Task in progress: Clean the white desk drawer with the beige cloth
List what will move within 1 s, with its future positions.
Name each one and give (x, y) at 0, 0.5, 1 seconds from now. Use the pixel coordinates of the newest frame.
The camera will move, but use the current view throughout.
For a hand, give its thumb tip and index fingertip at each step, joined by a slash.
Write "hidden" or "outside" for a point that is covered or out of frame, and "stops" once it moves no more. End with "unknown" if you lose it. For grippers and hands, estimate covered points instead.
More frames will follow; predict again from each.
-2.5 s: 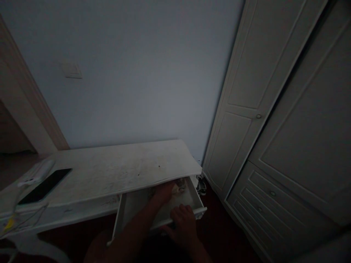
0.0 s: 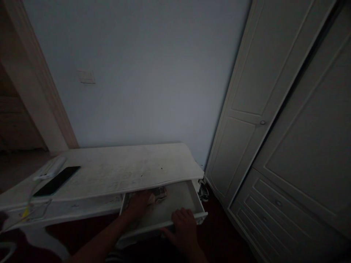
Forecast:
beige patterned cloth: (156, 196) (169, 192) (182, 189)

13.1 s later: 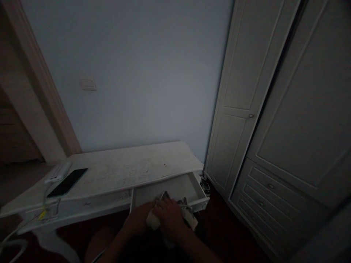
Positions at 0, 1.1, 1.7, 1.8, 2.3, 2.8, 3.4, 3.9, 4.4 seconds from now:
beige patterned cloth: (170, 214) (171, 213) (200, 205) (201, 205) (174, 211) (174, 212) (198, 206) (178, 209) (195, 200)
left hand: (157, 220)/(161, 207) (157, 220)/(161, 211) (159, 221)/(157, 213) (159, 222)/(157, 213) (158, 222)/(159, 214) (159, 221)/(160, 215) (160, 221)/(157, 213) (159, 213)/(161, 212) (162, 219)/(159, 214)
right hand: (156, 220)/(154, 212) (159, 221)/(156, 210) (202, 207)/(193, 198) (199, 207)/(191, 199) (165, 220)/(160, 208) (165, 219)/(161, 209) (191, 209)/(188, 198) (168, 221)/(166, 210) (195, 210)/(195, 200)

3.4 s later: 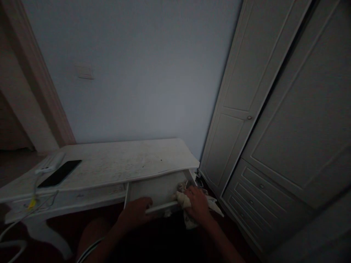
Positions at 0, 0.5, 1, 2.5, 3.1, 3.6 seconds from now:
beige patterned cloth: (192, 202) (172, 204) (189, 197) (156, 208) (178, 198) (188, 190)
right hand: (184, 204)/(182, 194) (162, 215)/(160, 205) (188, 206)/(189, 197) (150, 223)/(155, 206) (169, 215)/(174, 206) (183, 192)/(191, 182)

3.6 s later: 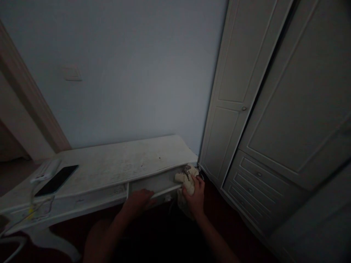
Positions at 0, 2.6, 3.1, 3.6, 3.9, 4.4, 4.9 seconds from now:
beige patterned cloth: (188, 185) hidden hidden (182, 189) (181, 187) (168, 199) (174, 196)
left hand: (153, 201)/(153, 198) (158, 193)/(154, 200) (157, 193)/(155, 199) (157, 194)/(155, 197) (157, 195)/(154, 197) (154, 187)/(155, 197) (155, 189)/(153, 198)

